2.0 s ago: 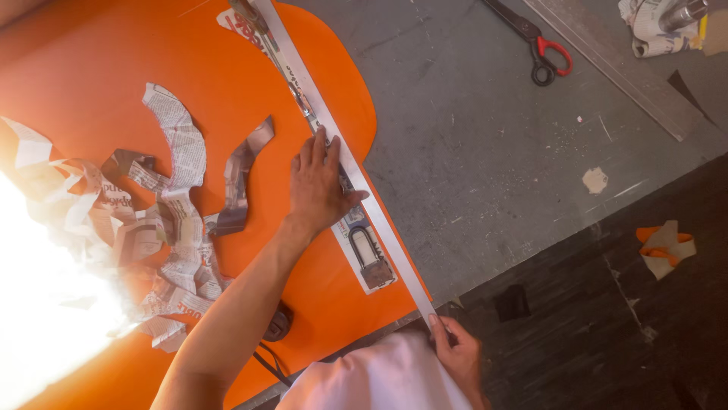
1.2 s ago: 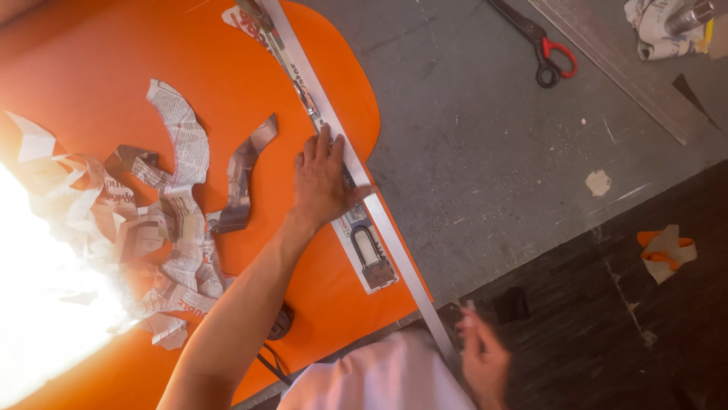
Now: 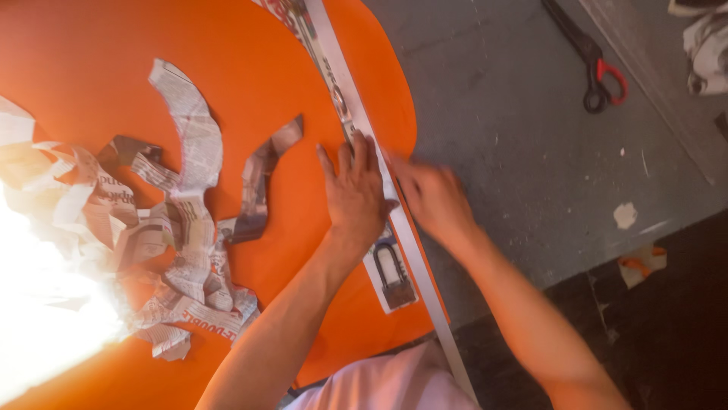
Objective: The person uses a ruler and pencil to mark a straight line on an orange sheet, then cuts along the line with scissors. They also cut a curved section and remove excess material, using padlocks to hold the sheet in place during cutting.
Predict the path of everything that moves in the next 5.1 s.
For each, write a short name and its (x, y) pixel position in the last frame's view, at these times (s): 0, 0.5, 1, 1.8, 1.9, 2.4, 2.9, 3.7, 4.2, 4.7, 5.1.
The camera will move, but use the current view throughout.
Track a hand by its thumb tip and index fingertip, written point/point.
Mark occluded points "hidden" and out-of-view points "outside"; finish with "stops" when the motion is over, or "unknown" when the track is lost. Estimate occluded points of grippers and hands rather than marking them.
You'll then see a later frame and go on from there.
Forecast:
long silver ruler: (378, 165) (368, 152) (360, 122) (365, 135) (368, 142) (438, 179) (311, 217) (304, 215) (295, 225) (300, 243) (300, 241)
white pencil: (387, 157) (371, 99) outside (446, 242) (468, 289) (517, 354) (448, 367) (384, 372) (386, 369) (368, 364) (368, 361)
pile of newspaper scraps: (159, 222) (159, 222) (159, 222) (159, 222) (159, 222) (167, 241) (106, 280) (66, 272) stops
left hand: (391, 208)/(363, 139) (293, 116)/(293, 93) (319, 45)/(318, 19) (306, 42)/(315, 20) (306, 54)/(320, 30) (281, 219)/(270, 189) (207, 220)/(178, 195) (259, 171)/(244, 141) stops
right hand: (404, 173)/(389, 151) (381, 113)/(372, 90) outside (456, 268)/(447, 246) (467, 309)/(462, 293) (492, 353)/(504, 337) (434, 389)/(444, 376) (362, 394)/(374, 376) (361, 392)/(378, 371) (349, 379)/(356, 359) (347, 377)/(354, 357)

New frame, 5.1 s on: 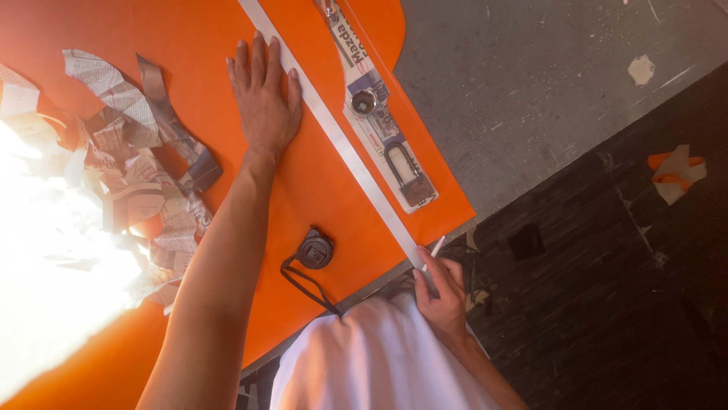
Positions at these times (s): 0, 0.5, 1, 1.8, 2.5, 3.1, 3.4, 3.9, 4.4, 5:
long silver ruler: (344, 146) (344, 145) (344, 144) (341, 141) (342, 141) (345, 143) (341, 144) (338, 145) (300, 88) (237, 21)
white pencil: (435, 252) (434, 250) (432, 251) (433, 248) (433, 246) (400, 198) (381, 187) (380, 188) (277, 37) outside
left hand: (291, 74)/(274, 42) (292, 73)/(274, 40) (293, 72)/(276, 40) (292, 71)/(272, 39) (290, 69)/(271, 37) (325, 115)/(268, 32) (326, 126)/(265, 27) (323, 123)/(259, 18) (276, 49)/(257, 9) (275, 57)/outside
right hand: (415, 273)/(421, 248) (415, 271)/(420, 246) (414, 272)/(419, 247) (415, 269)/(420, 243) (414, 268)/(419, 242) (411, 219)/(404, 194) (390, 202)/(377, 178) (398, 213)/(384, 189) (291, 60)/(281, 31) outside

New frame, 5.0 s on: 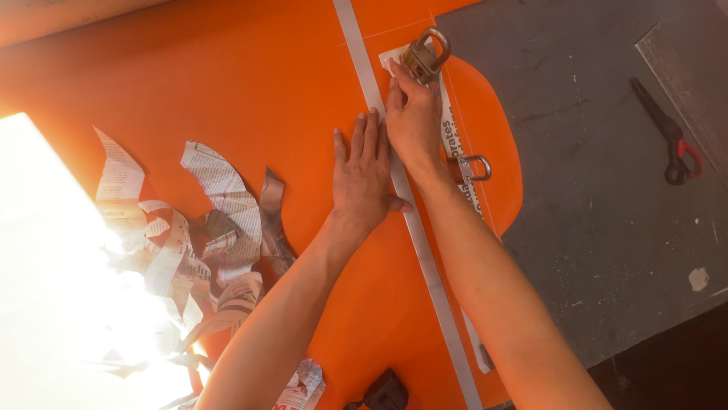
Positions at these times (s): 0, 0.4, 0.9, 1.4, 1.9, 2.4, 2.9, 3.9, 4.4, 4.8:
long silver ruler: (409, 211) (415, 214) (421, 248) (415, 292) (582, 276) (618, 240) (693, 317) stops
white pencil: (394, 68) (378, 59) (445, 226) (553, 297) (658, 366) outside hidden hidden outside outside
red and black scissors: (670, 133) (670, 133) (670, 133) (670, 133) (670, 133) (670, 133) (670, 133) outside outside outside
left hand: (404, 215)/(379, 122) (407, 216)/(383, 124) (404, 217)/(379, 128) (392, 233)/(372, 185) (436, 391)/(439, 375) (465, 402)/(460, 384) outside/(464, 399) outside outside outside
right hand: (394, 76)/(389, 58) (383, 67)/(374, 52) (465, 260)/(452, 237) outside outside outside outside outside outside outside

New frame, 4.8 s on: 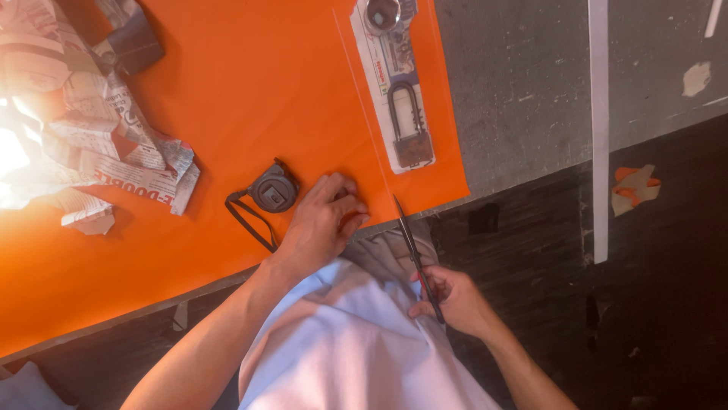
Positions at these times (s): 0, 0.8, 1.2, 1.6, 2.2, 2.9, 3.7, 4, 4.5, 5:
red and black scissors: (417, 262) (414, 256) (406, 240) (402, 227) (398, 211) (389, 187) (382, 160) (379, 142) (368, 120) (463, 265)
left hand: (361, 221)/(360, 212) (359, 222)/(361, 209) (354, 221)/(358, 213) (354, 220)/(356, 214) (353, 219)/(356, 214) (355, 215)/(355, 210) (364, 226)/(356, 209) (363, 224)/(354, 212) (361, 217)/(356, 207) (421, 164)/(426, 120)
right hand: (409, 314)/(413, 283) (401, 304)/(409, 282) (394, 291)/(404, 269) (388, 276)/(399, 256) (380, 253)/(392, 237) (371, 226)/(380, 212) (362, 191)/(374, 179) (356, 171)/(370, 160) (351, 155)/(366, 144) (461, 300)/(462, 277)

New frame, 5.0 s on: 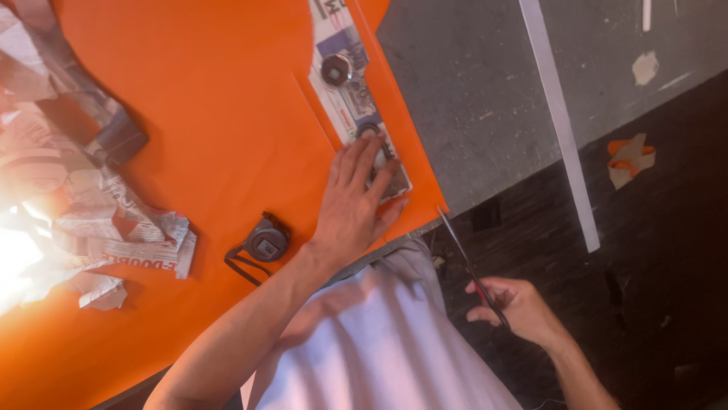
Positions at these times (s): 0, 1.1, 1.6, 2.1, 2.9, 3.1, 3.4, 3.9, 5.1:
red and black scissors: (472, 271) (450, 253) (450, 253) (444, 244) (440, 231) (436, 224) (438, 225) (432, 214) (423, 188)
right hand: (470, 315)/(468, 290) (445, 301)/(448, 276) (444, 299)/(449, 277) (440, 291)/(446, 272) (434, 280)/(441, 260) (433, 275)/(440, 255) (430, 271)/(436, 253) (424, 262)/(433, 245) (415, 237)/(423, 218)

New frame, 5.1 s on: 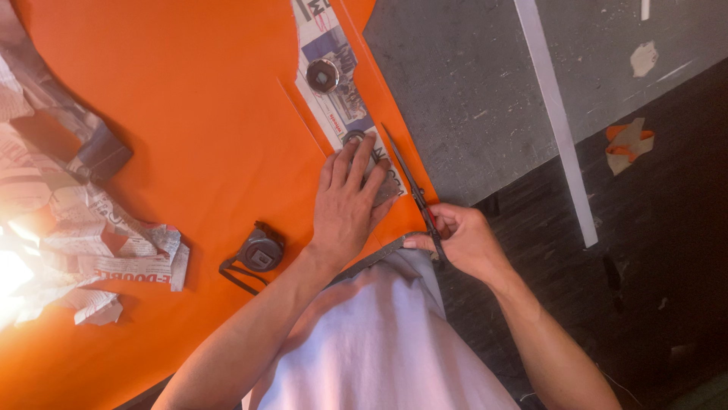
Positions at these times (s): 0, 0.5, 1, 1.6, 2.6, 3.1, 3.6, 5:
red and black scissors: (417, 196) (418, 191) (413, 182) (408, 173) (399, 165) (385, 164) (368, 165) (334, 145)
left hand: (393, 200)/(386, 161) (360, 144)/(353, 90) (337, 119)/(351, 63) (335, 117)/(355, 63) (336, 115)/(354, 62) (334, 115)/(352, 59) (335, 114)/(353, 59) (335, 110)/(352, 53)
right hand: (411, 246)/(419, 226) (410, 241)/(415, 219) (408, 235)/(418, 217) (398, 224)/(409, 210) (387, 214)/(395, 205) (371, 211)/(376, 206) (345, 206)/(354, 207) (296, 175)/(305, 183)

